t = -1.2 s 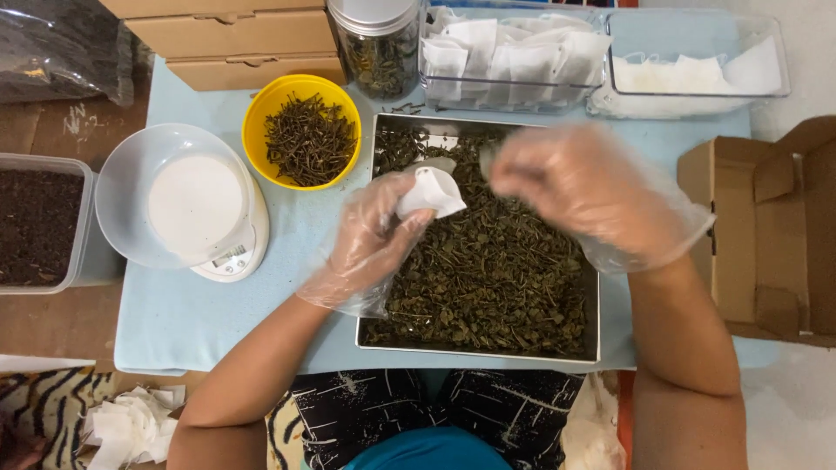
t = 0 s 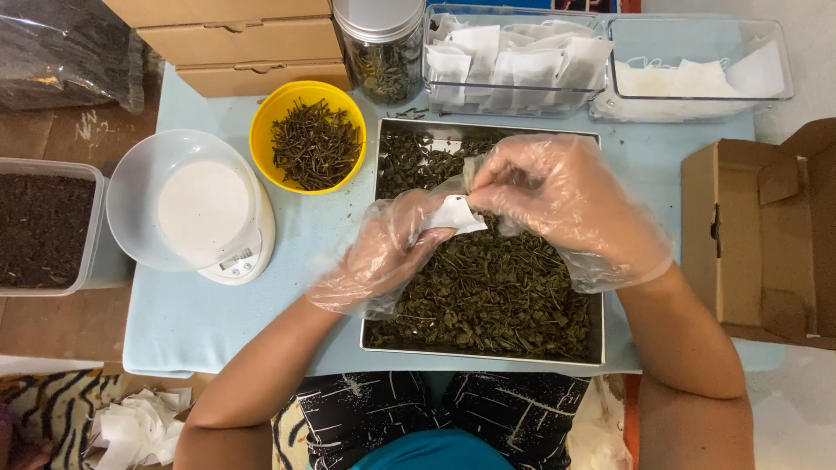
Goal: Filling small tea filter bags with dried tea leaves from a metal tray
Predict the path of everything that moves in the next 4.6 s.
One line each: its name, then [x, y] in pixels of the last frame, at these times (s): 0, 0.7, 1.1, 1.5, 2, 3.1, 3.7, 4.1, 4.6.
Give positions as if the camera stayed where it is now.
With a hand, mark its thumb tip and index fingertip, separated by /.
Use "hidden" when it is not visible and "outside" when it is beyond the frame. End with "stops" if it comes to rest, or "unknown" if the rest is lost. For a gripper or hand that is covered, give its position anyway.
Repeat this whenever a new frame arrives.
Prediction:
small white tea filter bag: [455, 215] [437, 203] [445, 200] [440, 218] [426, 217] [394, 189] [431, 220] [423, 213] [380, 197]
left hand: [439, 223]/[440, 202] [447, 226]/[440, 192] [423, 207]/[435, 200] [447, 234]/[448, 195] [444, 227]/[444, 183] [412, 195]/[419, 173] [430, 228]/[443, 220] [430, 217]/[434, 190] [406, 194]/[396, 162]
right hand: [478, 204]/[477, 201] [456, 209]/[453, 194] [466, 194]/[475, 188] [469, 198]/[468, 196] [462, 201]/[439, 202] [458, 259]/[437, 268] [463, 210]/[469, 207] [464, 179]/[455, 174] [438, 255]/[413, 264]

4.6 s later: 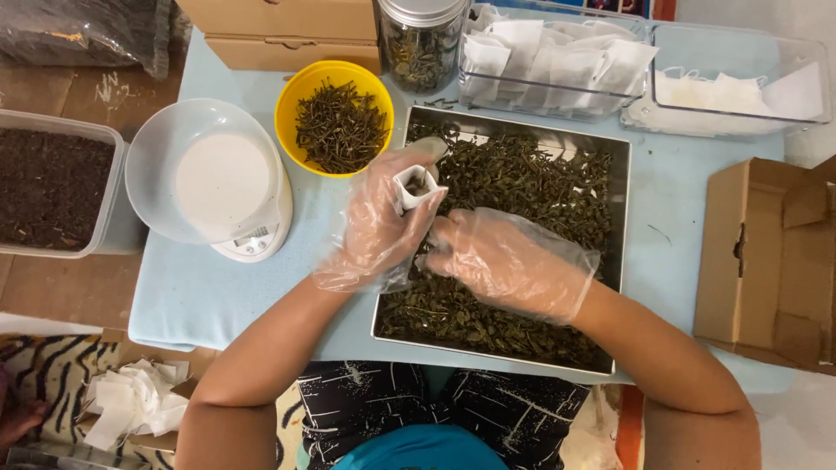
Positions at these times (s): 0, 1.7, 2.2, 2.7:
small white tea filter bag: [415, 187] [440, 201] [466, 195] [469, 218]
left hand: [443, 185]/[435, 152] [435, 224]/[438, 206] [455, 192]/[468, 180] [449, 197]/[464, 193]
right hand: [462, 251]/[435, 257] [457, 223]/[458, 194] [474, 202]/[485, 174] [490, 213]/[472, 215]

